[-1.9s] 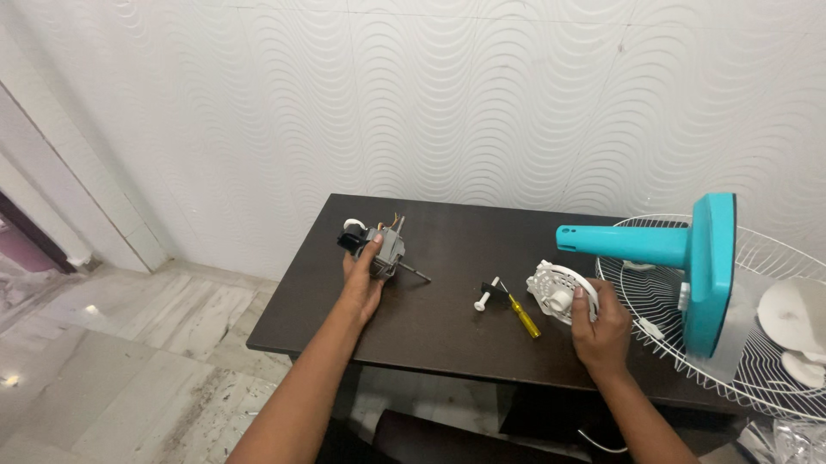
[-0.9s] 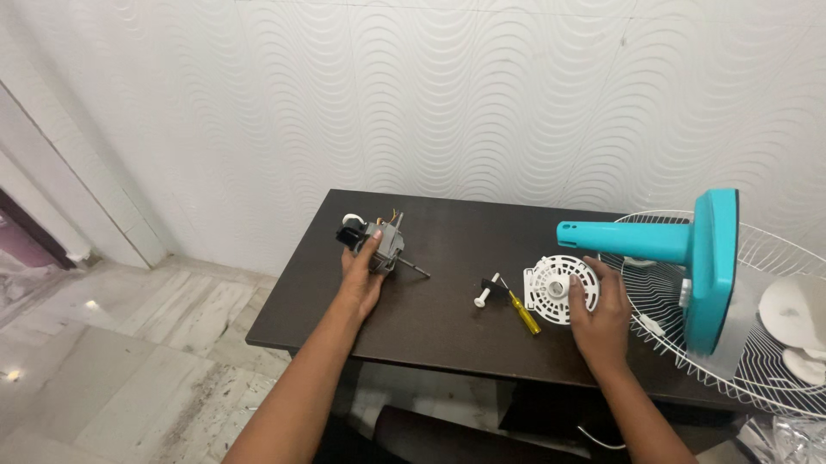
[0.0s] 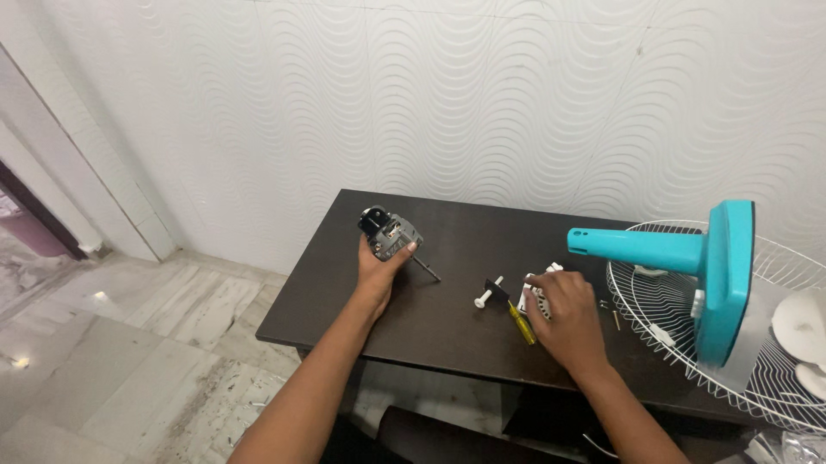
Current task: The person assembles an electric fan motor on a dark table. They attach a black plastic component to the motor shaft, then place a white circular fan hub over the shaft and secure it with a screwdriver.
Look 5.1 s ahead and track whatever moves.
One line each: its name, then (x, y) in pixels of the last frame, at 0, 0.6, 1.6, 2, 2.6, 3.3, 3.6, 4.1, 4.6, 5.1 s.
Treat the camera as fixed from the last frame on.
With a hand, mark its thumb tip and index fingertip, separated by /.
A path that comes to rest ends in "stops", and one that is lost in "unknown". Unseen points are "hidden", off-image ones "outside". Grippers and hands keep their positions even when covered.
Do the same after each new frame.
grey metal fan motor: (391, 236) (402, 244) (426, 258) (455, 279) (443, 265) (458, 265) (461, 269) (463, 281) stops
black plastic component with white knob: (492, 290) (466, 276) (473, 252) (504, 256) (503, 251) (502, 262) (501, 266) (496, 271) stops
left hand: (414, 249)/(381, 225) (430, 258)/(383, 223) (452, 284)/(401, 216) (432, 274)/(453, 247) (465, 295)/(422, 226) (465, 296)/(448, 241) (469, 302)/(450, 248) (472, 313)/(457, 259) (469, 311)/(454, 258) (463, 314)/(452, 260)
right hand: (524, 295)/(528, 280) (454, 300)/(459, 269) (477, 254)/(474, 240) (506, 254)/(503, 247) (510, 257)/(509, 239) (513, 274)/(505, 256) (515, 276)/(504, 258) (501, 280)/(494, 266) (502, 288)/(498, 250) (513, 264)/(508, 251)

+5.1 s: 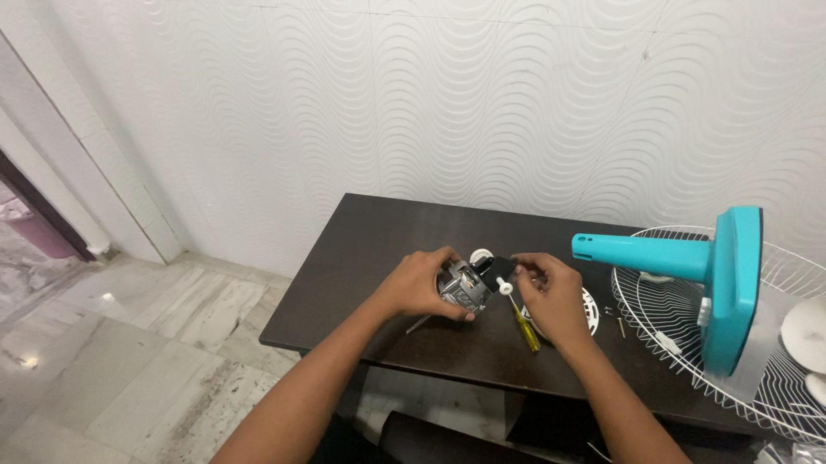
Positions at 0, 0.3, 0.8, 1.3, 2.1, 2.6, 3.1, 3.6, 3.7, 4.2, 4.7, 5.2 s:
grey metal fan motor: (463, 285) (462, 282) (461, 283) (458, 286) (457, 282) (457, 279) (447, 280) (444, 276) stops
black plastic component with white knob: (499, 276) (498, 274) (494, 275) (496, 287) (490, 297) (487, 294) (479, 283) (474, 277) (473, 276) (475, 273) (477, 270) (475, 265)
left hand: (468, 318)/(457, 264) (464, 315)/(455, 262) (463, 314)/(456, 266) (467, 316)/(460, 264) (475, 300)/(470, 270) (484, 287)/(467, 269) (468, 273)/(455, 257) (462, 268)/(450, 253) (461, 267)/(449, 252) (463, 267)/(449, 253) (465, 265)/(449, 252) (467, 260)/(446, 237)
right hand: (519, 268)/(514, 255) (511, 266)/(509, 255) (497, 264)/(489, 254) (502, 279)/(498, 269) (488, 291)/(492, 273) (491, 287)/(493, 278) (487, 289)/(486, 266) (481, 309)/(484, 258) (469, 302)/(480, 260) (487, 298)/(499, 259) (549, 316)/(558, 294) (546, 320)/(555, 298)

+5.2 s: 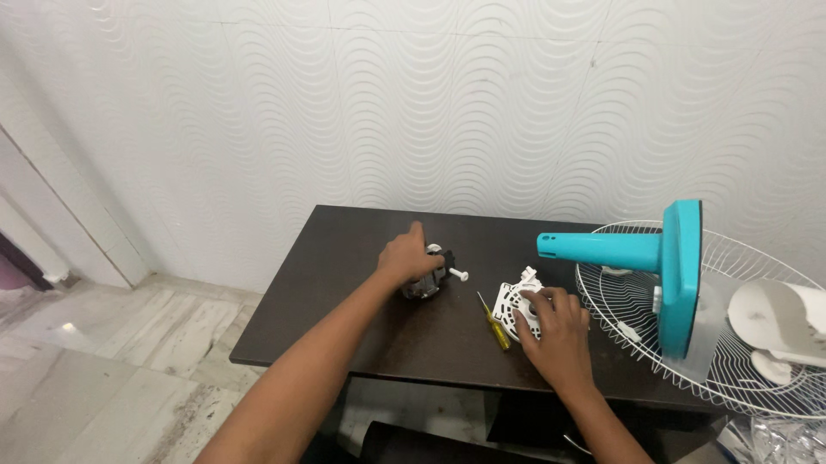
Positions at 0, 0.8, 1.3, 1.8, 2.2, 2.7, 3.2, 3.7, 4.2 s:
black plastic component with white knob: (449, 267) (428, 251) (407, 249) (384, 247) (377, 242) (379, 241) (401, 292) (414, 303) (427, 313)
white circular slotted fan hub: (525, 311) (525, 311) (528, 313) (524, 296) (475, 268) (446, 270) (421, 244) (430, 248) (425, 255)
left hand: (441, 263)/(419, 242) (413, 295)/(419, 250) (416, 313)/(425, 255) (420, 299)/(405, 252) (420, 300)/(401, 251) (419, 303)/(403, 252) (427, 279)/(389, 247) (432, 297)/(407, 261) (424, 310)/(432, 258)
right hand: (517, 316)/(525, 294) (521, 314)/(529, 295) (521, 316)/(532, 303) (522, 305)/(533, 285) (488, 279)/(487, 260) (466, 283)/(468, 259) (419, 287)/(439, 237) (430, 286)/(449, 236) (433, 299)/(439, 256)

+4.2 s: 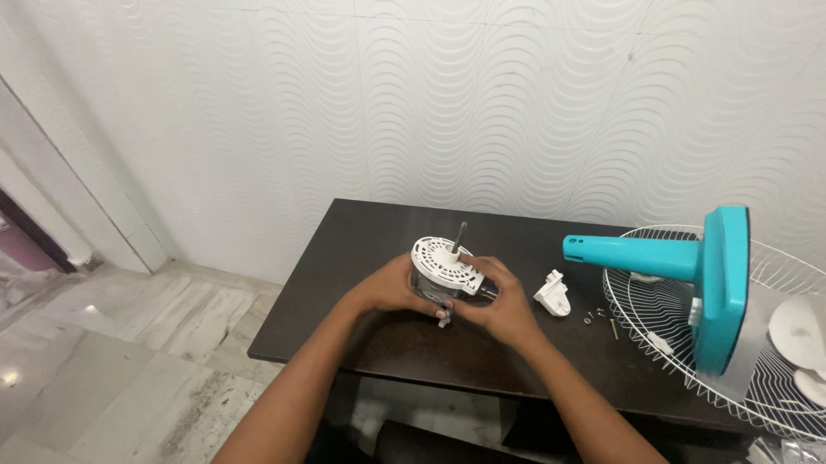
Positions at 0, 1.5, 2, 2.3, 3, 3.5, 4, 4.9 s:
white circular slotted fan hub: (448, 263) (445, 274) (442, 273) (442, 271) (441, 269) (440, 271) (444, 286) (447, 267)
small silver screw: (591, 314) (591, 314) (591, 314) (572, 308) (528, 292) (497, 281) (455, 315) (456, 304)
left hand: (440, 315)/(449, 260) (455, 316)/(445, 258) (454, 311)/(442, 250) (456, 310)/(438, 248) (455, 306)/(439, 247) (454, 310)/(439, 252) (449, 300)/(441, 262) (458, 314)/(421, 232)
right hand: (450, 305)/(458, 260) (451, 319)/(450, 262) (602, 308)/(596, 292) (607, 318)/(585, 304) (588, 311)/(586, 293) (505, 289)/(502, 278) (460, 317)/(467, 307) (457, 310)/(458, 282)

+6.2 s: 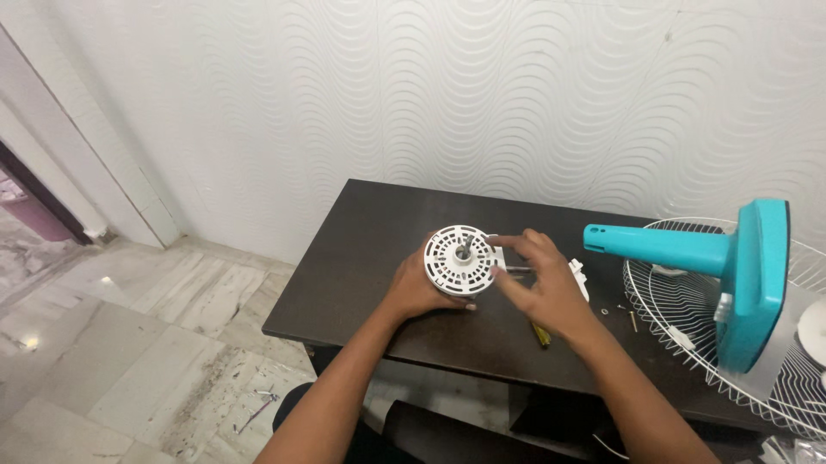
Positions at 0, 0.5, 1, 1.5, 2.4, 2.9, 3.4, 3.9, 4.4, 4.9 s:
small silver screw: hidden hidden hidden hidden hidden hidden hidden (546, 253) (521, 249) (483, 274)
left hand: (472, 305)/(453, 234) (468, 306)/(460, 253) (470, 302)/(455, 230) (470, 302)/(458, 235) (469, 303)/(465, 254) stops
right hand: (502, 267)/(493, 244) (462, 283)/(473, 259) (466, 289)/(470, 262) (467, 288)/(474, 265) (470, 286)/(478, 262) (500, 274)/(491, 244) (567, 277)/(544, 280) (555, 250)/(552, 236) (527, 250)/(530, 236) (486, 282)/(484, 270)

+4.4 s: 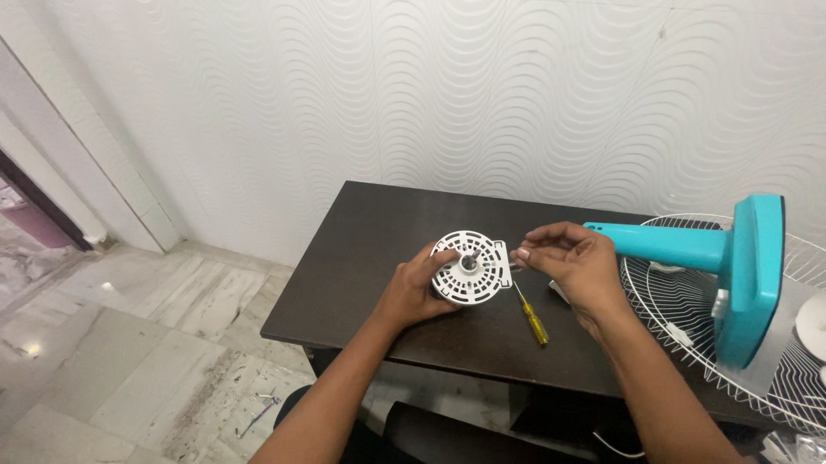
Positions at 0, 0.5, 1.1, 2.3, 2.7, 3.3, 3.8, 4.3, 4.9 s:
small silver screw: (519, 251) (481, 277) (479, 275) (472, 276) (474, 278) (468, 278) (472, 278) stops
right hand: (525, 253)/(528, 238) (484, 284)/(481, 273) (483, 280)/(482, 270) (476, 283)/(472, 272) (480, 285)/(476, 275) (470, 285)/(468, 277) (479, 285)/(473, 275) (472, 282)/(474, 274) (477, 284)/(480, 274)

